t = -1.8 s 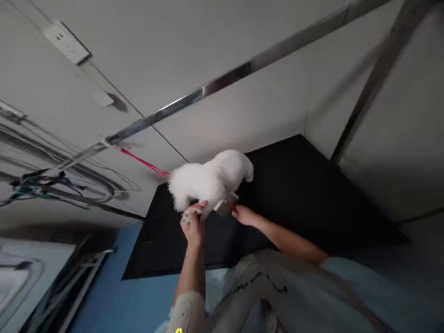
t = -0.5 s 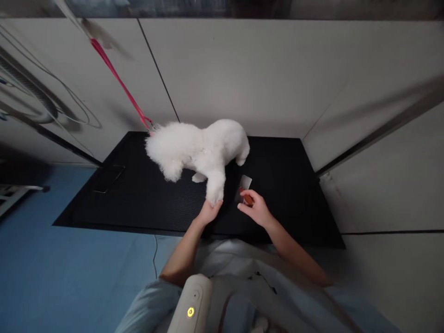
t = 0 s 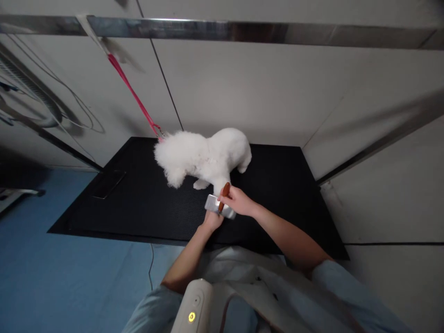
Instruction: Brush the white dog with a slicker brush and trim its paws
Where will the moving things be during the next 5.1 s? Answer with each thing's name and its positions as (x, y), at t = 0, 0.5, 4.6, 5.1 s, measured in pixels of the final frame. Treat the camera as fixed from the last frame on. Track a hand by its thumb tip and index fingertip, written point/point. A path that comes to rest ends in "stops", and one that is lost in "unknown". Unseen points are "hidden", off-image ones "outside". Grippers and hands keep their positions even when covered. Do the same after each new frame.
slicker brush with wooden handle: (221, 203) (226, 189) (255, 197) (241, 216)
fluffy white dog: (206, 157) (210, 158) (229, 179) (223, 182)
left hand: (226, 209)/(225, 208) (227, 206)/(226, 205) (220, 196)/(213, 202) (213, 211)/(216, 215)
right hand: (223, 190)/(224, 189) (229, 183)/(230, 181) (254, 197)/(252, 197) (249, 209)/(249, 209)

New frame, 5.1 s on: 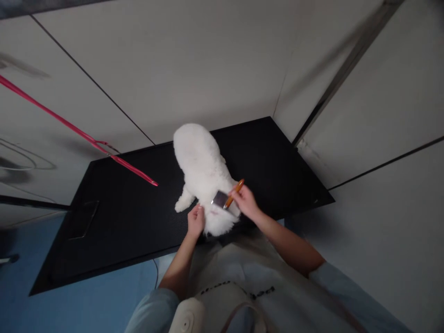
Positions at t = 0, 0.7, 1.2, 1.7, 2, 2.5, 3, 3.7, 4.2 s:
slicker brush with wooden handle: (228, 201) (232, 182) (228, 186) (216, 201) (217, 199) (222, 197) (244, 176) (229, 190) (234, 166)
left hand: (202, 205)/(208, 208) (218, 214)/(204, 200) (216, 216)/(210, 209) (219, 220)/(222, 218) (219, 220)/(222, 217) (216, 220)/(219, 218) (200, 213)/(203, 208) (220, 198)/(203, 173) unknown
right hand: (233, 191)/(235, 191) (230, 182)/(233, 180) (227, 180)/(230, 178) (216, 188)/(218, 186) (218, 187)/(220, 185) (225, 188)/(226, 186) (240, 175)/(242, 175) (237, 173)/(239, 173) (232, 167)/(232, 167)

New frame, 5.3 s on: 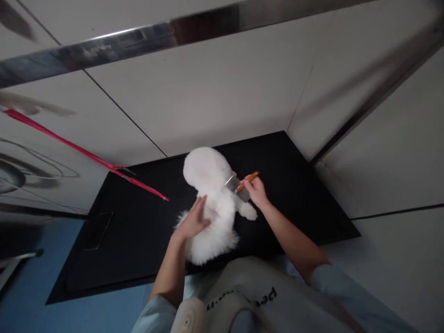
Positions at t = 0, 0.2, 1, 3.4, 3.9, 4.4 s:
slicker brush with wooden handle: (240, 186) (234, 204) (226, 205) (216, 201) (225, 159) (212, 162)
left hand: (208, 218)/(206, 196) (221, 202)/(213, 186) (209, 206)/(201, 187) (208, 217)/(201, 191) (211, 191)/(198, 172) (212, 201)/(197, 176)
right hand: (240, 186)/(240, 186) (240, 192)/(241, 191) (233, 193)/(233, 193) (219, 185)/(221, 184) (219, 162)/(220, 160) (213, 158)/(213, 157)

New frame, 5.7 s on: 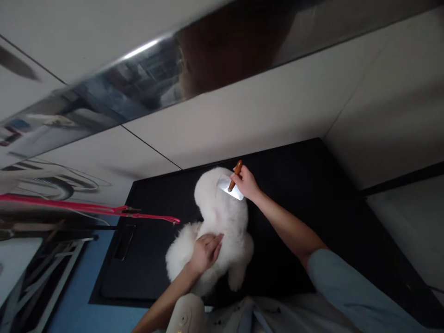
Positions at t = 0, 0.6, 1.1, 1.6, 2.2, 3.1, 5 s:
slicker brush with wooden handle: (232, 184) (238, 200) (247, 217) (242, 238) (234, 236) (229, 218) (263, 285)
left hand: (219, 244)/(224, 237) (218, 247)/(224, 240) (212, 244)/(217, 240) (207, 238)/(211, 235) (218, 238)/(209, 218) (218, 252)/(205, 226) unknown
right hand: (225, 189)/(227, 187) (233, 204)/(234, 199) (247, 218)/(250, 213) (252, 224)/(252, 221) (242, 222)/(244, 218) (229, 215)/(231, 212) (264, 289)/(267, 279)

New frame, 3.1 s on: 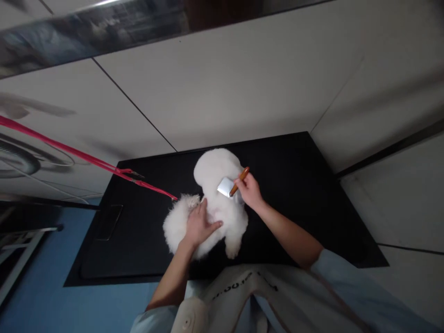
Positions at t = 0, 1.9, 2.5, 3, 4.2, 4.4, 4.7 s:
slicker brush with wooden handle: (233, 188) (262, 240) (257, 237) (239, 267) (251, 261) (261, 244) (248, 268)
fluffy white dog: (216, 203) hidden (226, 223) (228, 221) (233, 218) stops
right hand: (233, 185)/(235, 183) (263, 242)/(264, 236) (258, 238)/(259, 234) (247, 245)/(249, 241) (259, 245)/(260, 242) (262, 244)/(263, 238) (260, 252)/(261, 247)

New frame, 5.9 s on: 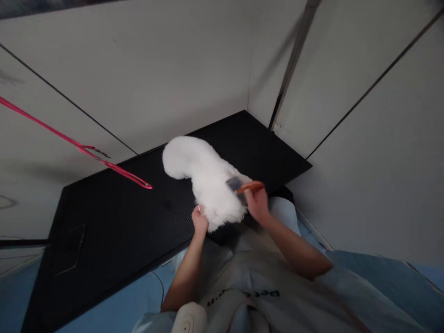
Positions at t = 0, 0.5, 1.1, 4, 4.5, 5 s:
slicker brush with wooden handle: (241, 189) (221, 208) (228, 205) (230, 171) (221, 197) (229, 191)
right hand: (241, 192)/(241, 190) (233, 200)/(232, 199) (237, 199)/(235, 198) (229, 179)/(228, 178) (227, 194)/(225, 193) (234, 193)/(232, 191)

